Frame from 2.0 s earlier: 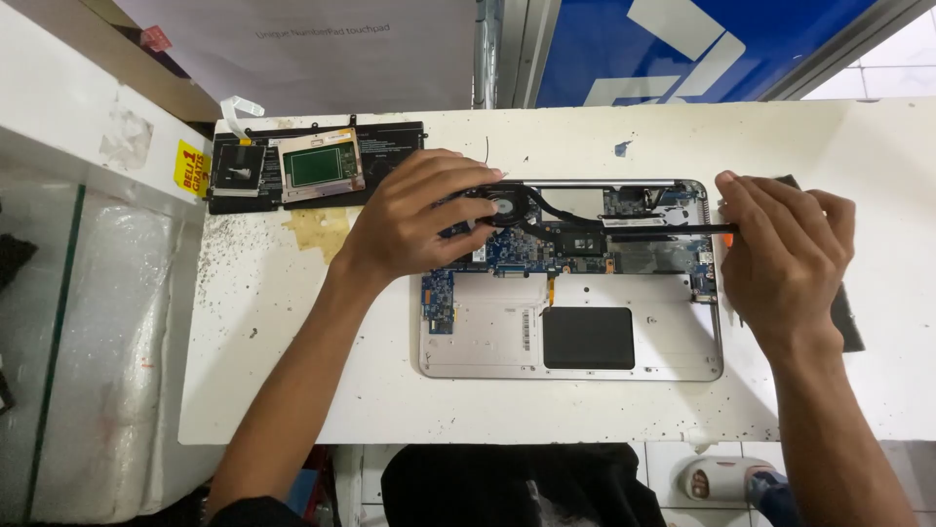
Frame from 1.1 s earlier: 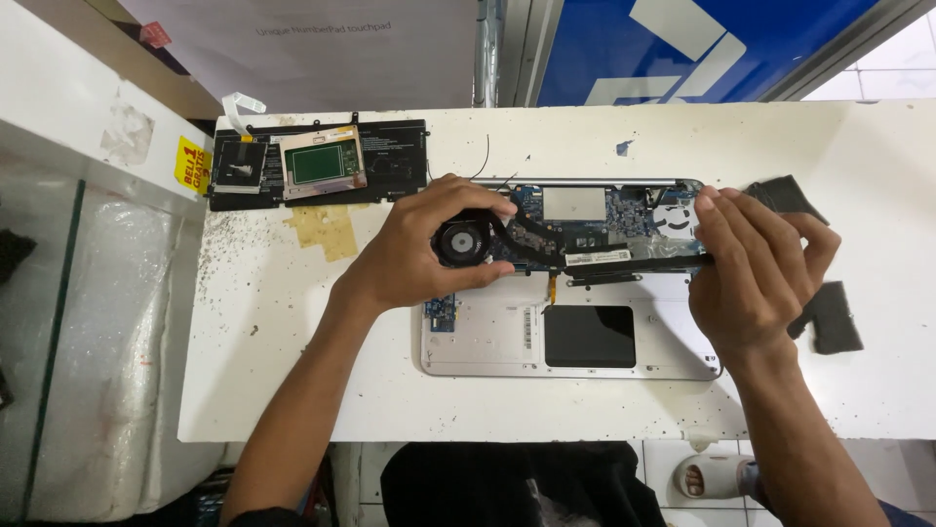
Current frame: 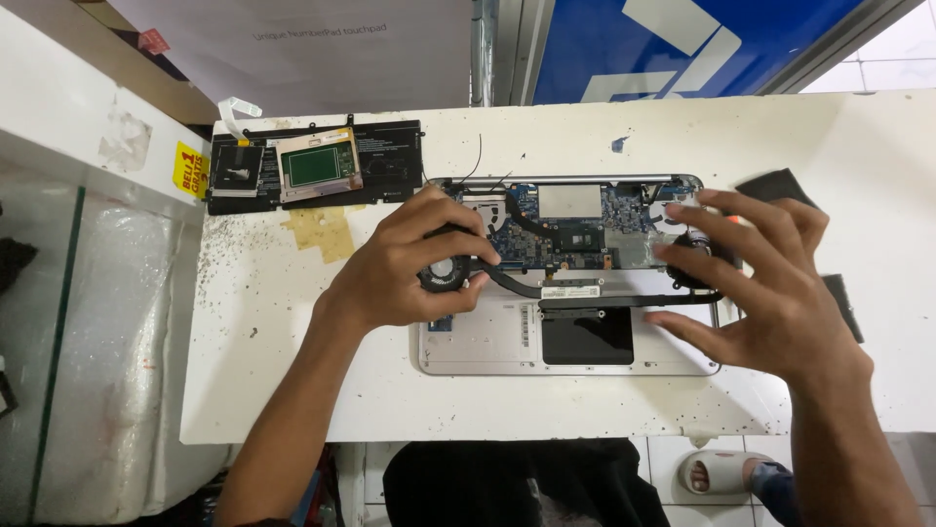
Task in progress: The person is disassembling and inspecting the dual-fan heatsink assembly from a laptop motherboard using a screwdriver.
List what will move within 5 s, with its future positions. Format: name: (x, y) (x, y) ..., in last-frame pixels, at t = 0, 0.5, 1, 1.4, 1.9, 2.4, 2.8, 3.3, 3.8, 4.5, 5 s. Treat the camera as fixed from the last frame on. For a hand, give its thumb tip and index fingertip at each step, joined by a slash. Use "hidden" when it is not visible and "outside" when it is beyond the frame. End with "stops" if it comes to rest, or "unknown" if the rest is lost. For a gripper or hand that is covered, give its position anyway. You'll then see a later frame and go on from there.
dual-fan heatsink assembly: (573, 299) (565, 297) (565, 303) (540, 336) (517, 340) (538, 331) (528, 305) (499, 226) (477, 218) (484, 227) (486, 236)
large black foam pad: (777, 193) (777, 193) (777, 193) (777, 193) (777, 193) (777, 193) (777, 193) (777, 193) (734, 133) (466, 233) (457, 261)
left hand: (490, 274)/(493, 263) (476, 272)/(478, 260) (463, 297)/(455, 245) (499, 349)/(490, 254) (518, 359)/(528, 320) (552, 351)/(565, 292) (535, 324)/(547, 294) (506, 243)/(518, 217) (489, 234)/(493, 212) (482, 256)/(507, 202) (486, 245)/(509, 203)
right hand: (643, 314)/(660, 254) (578, 313)/(590, 257) (568, 316)/(588, 281) (542, 354)/(562, 304) (531, 348)/(552, 323) (579, 311)/(582, 314) (620, 330)/(650, 307) (793, 230)/(825, 201) (790, 185)/(824, 170) (523, 262)/(484, 252) (479, 285)/(476, 263)

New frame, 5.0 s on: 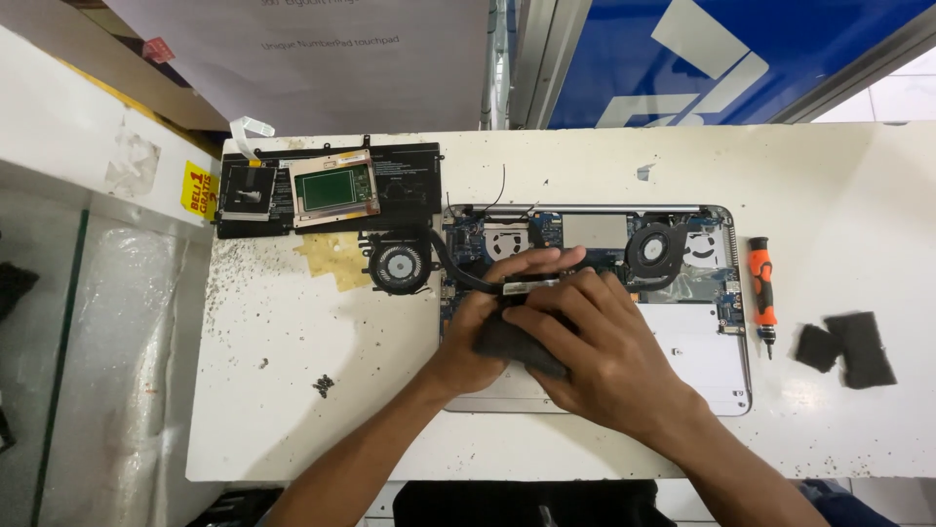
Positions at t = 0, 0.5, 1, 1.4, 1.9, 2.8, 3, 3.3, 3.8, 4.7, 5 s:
large black foam pad: (519, 341) (539, 343) (550, 351) (542, 347) (555, 349) (561, 330) (566, 315) (557, 318) (577, 284) (561, 329) (564, 341)
left hand: (533, 303)/(557, 257) (550, 322)/(551, 258) (498, 286)/(547, 260) (509, 294)/(556, 265) (502, 287)/(549, 252) (504, 286)/(553, 252) (501, 284)/(547, 245) (496, 286)/(523, 220) (493, 283)/(512, 218) (491, 282)/(515, 214) (484, 284)/(506, 215)
right hand: (520, 340)/(518, 317) (532, 331)/(535, 312) (548, 332)/(548, 317) (537, 338)/(533, 311) (554, 334)/(541, 317) (570, 324)/(550, 303) (589, 294)/(556, 286) (565, 299)/(543, 294) (584, 262)/(560, 254) (552, 314)/(539, 295) (540, 330)/(541, 314)

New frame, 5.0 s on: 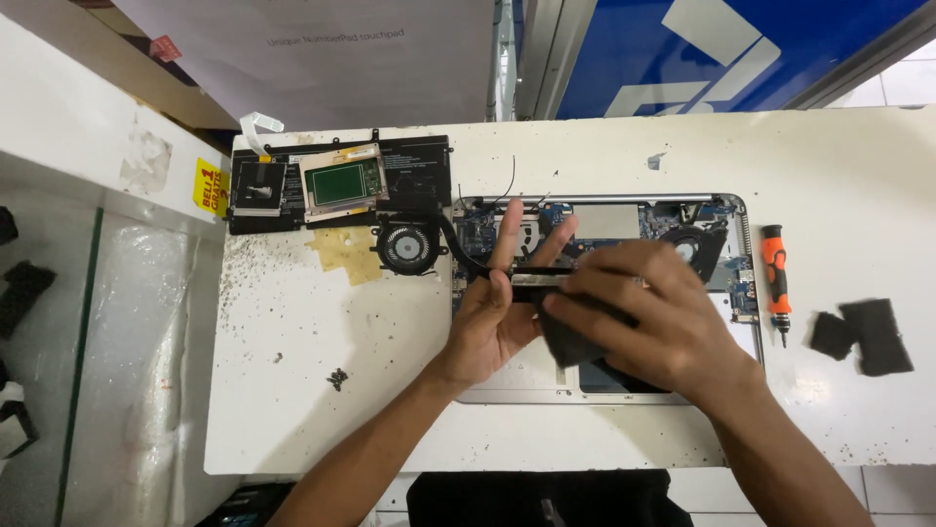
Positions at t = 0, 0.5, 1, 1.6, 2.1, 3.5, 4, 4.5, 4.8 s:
dual-fan heatsink assembly: (540, 287) (546, 289) (546, 293) (562, 338) (558, 347) (546, 318) (541, 318) (541, 319) (531, 294)
large black foam pad: (581, 328) (631, 270) (721, 304) (757, 322) (757, 323) (752, 342) (743, 340) (740, 342) (740, 352)
left hand: (498, 273)/(518, 204) (508, 283)/(524, 209) (509, 286)/(528, 209) (504, 334)/(536, 250) (498, 343)/(526, 256) (491, 340)/(538, 261) (487, 343)/(546, 278) (518, 354)/(559, 265) (528, 318)/(559, 305)
right hand: (555, 317)/(556, 301) (640, 236)/(618, 238) (713, 301)/(706, 278) (735, 320)/(703, 313) (734, 323)/(707, 343) (716, 315)/(721, 367) (708, 318)/(720, 378) (703, 324)/(725, 384) (695, 334)/(722, 389)

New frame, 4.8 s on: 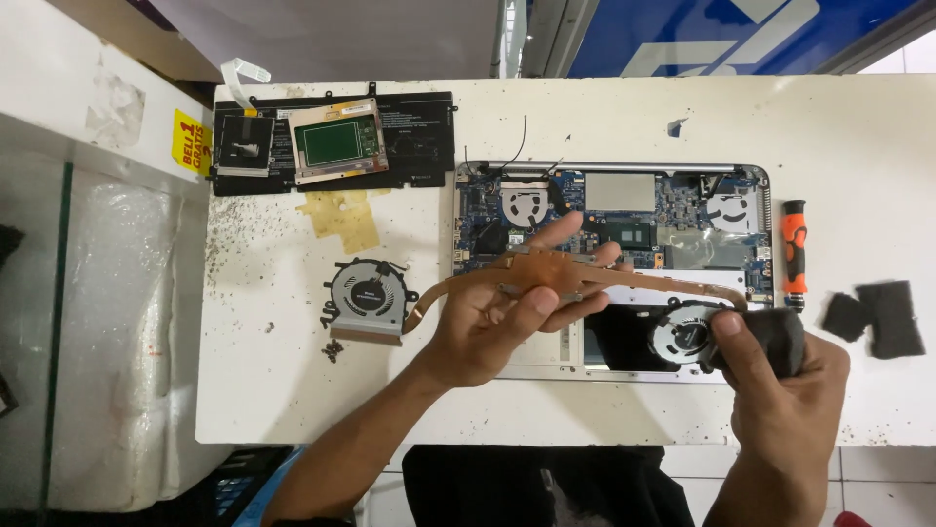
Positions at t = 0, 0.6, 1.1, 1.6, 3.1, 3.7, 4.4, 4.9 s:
dual-fan heatsink assembly: (546, 272) (546, 269) (532, 290) (540, 294) (545, 293) (545, 289) (546, 295) (563, 289)
large black foam pad: (769, 340) (764, 333) (771, 333) (779, 325) (691, 289) (680, 283) outside (868, 234)
left hand: (546, 300)/(581, 287) (552, 297)/(583, 231) (527, 311)/(528, 277) (575, 297)/(614, 275) (562, 286)/(579, 332) (559, 273)/(582, 325) (568, 280)/(586, 325) (586, 271)/(596, 321)
right hand: (721, 319)/(746, 379) (720, 312)/(749, 377) (775, 310)/(724, 286) (738, 298)/(758, 293) (680, 286)/(664, 289) (674, 299)/(649, 306) outside outside

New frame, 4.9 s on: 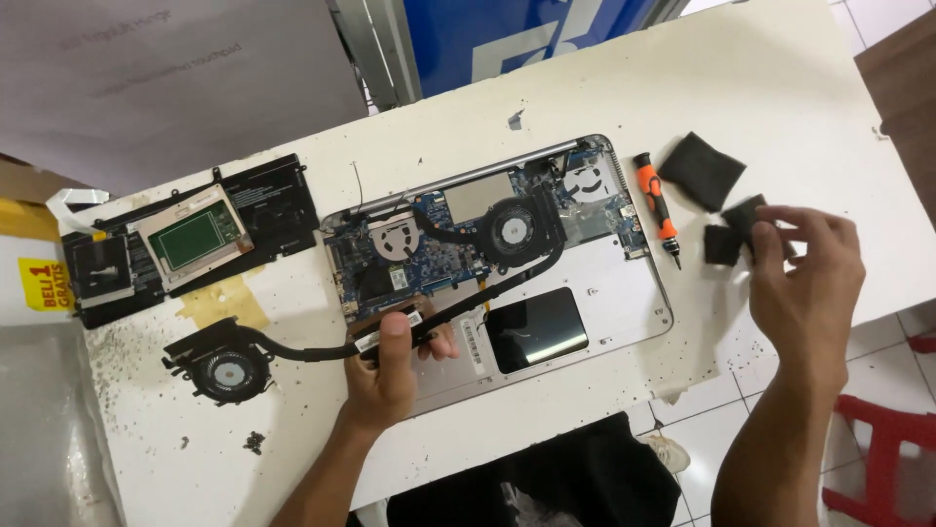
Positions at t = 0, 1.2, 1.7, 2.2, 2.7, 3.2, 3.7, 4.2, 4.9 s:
dual-fan heatsink assembly: (392, 335) (336, 322) (319, 276) (338, 293) (345, 303) (345, 306) (340, 303) (335, 308) (334, 310)
small black foam piece: (721, 244) (492, 232) (567, 138) (527, 193) (529, 185) (507, 207) (522, 185) (506, 184) (497, 202)
left hand: (401, 314)/(443, 351) (329, 297)/(401, 333) (329, 250)/(377, 300) (355, 268)/(385, 315) (361, 279)/(388, 326) (358, 282)/(391, 325) (352, 279)/(387, 323) (339, 286)/(375, 328) (337, 284)/(379, 328)
right hand: (766, 227)/(760, 215) (467, 238)/(458, 244) (555, 132)/(540, 120) (502, 196)/(507, 182) (503, 191)/(518, 185) (491, 214)/(499, 204) (497, 196)/(513, 187) (491, 200)/(498, 187) (486, 220)/(491, 204)

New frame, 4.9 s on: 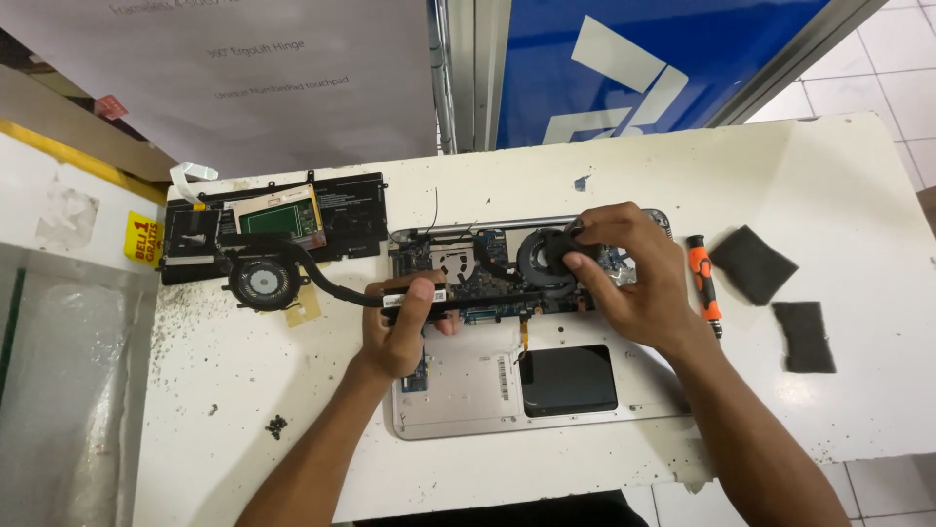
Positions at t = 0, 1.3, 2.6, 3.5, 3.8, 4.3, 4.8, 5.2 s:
dual-fan heatsink assembly: (418, 303) (413, 302) (428, 295) (434, 298) (432, 299) (439, 302) (450, 311) (451, 310)
small black foam piece: (569, 247) (582, 235) (562, 241) (586, 226) (586, 222) (556, 246) (575, 235) (555, 254)
left hand: (430, 279)/(450, 331) (419, 274)/(444, 326) (432, 271)/(461, 320) (442, 277)/(469, 321) (442, 277)/(469, 320) (450, 280)/(473, 313) (463, 292)/(479, 324) (466, 291)/(480, 331)
right hand: (571, 254)/(579, 241) (586, 241)/(596, 230) (567, 250)/(577, 239) (589, 236)/(599, 223) (591, 234)/(598, 227) (556, 261)/(559, 247) (579, 240)/(586, 233) (555, 261)/(563, 256)

